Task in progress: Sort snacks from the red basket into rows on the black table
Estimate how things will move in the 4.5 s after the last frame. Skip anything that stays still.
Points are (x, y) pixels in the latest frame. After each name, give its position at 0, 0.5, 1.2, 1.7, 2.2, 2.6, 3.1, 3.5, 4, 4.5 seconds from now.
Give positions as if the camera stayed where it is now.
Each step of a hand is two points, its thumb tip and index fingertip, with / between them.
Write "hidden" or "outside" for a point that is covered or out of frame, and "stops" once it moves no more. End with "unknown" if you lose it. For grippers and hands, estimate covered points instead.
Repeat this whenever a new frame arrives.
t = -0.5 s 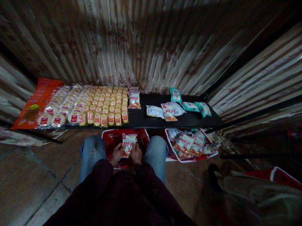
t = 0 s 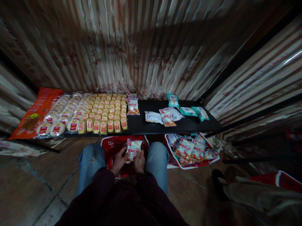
white snack packet with striped edges: (134, 150) (135, 142) (138, 125) (137, 117) (135, 114) stops
left hand: (131, 153)/(129, 148) (131, 143)/(128, 140) (133, 129)/(132, 123) (136, 125)/(133, 116) (137, 121)/(134, 116) (138, 120)/(136, 115) (137, 117)/(134, 112) (137, 116)/(134, 111) (137, 117)/(134, 112) (139, 127)/(138, 122)
right hand: (140, 151)/(136, 153) (141, 143)/(140, 141) (144, 125)/(143, 124) (143, 117)/(143, 116) (141, 115)/(140, 113) (140, 113)/(140, 112) (139, 111)/(139, 109) (139, 110)/(140, 108) (139, 113)/(142, 111) (138, 125)/(142, 117)

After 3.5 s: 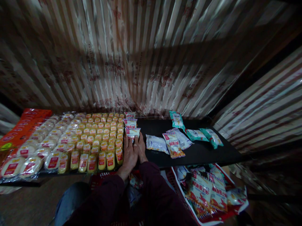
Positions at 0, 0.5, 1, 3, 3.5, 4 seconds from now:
left hand: (135, 145)/(132, 137) (135, 146)/(132, 138) (137, 162)/(136, 153) unknown
right hand: (137, 136)/(138, 132) (137, 140)/(141, 135) (136, 156)/(141, 145) unknown

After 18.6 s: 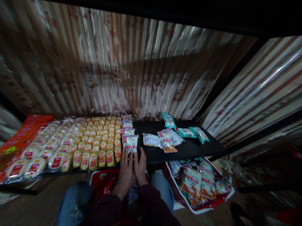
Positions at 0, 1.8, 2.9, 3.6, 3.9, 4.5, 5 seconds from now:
white snack packet with striped edges: (133, 195) (119, 187) (117, 195) (115, 197) (113, 199) (114, 199) (119, 197)
left hand: (131, 164)/(132, 152) (117, 197)/(115, 190) (111, 197)/(110, 199) (111, 201)/(109, 197) (113, 202)/(110, 198) (107, 202)/(109, 197) (112, 196)/(113, 197)
right hand: (136, 154)/(140, 148) (122, 191)/(123, 182) (119, 194)/(123, 198) unknown

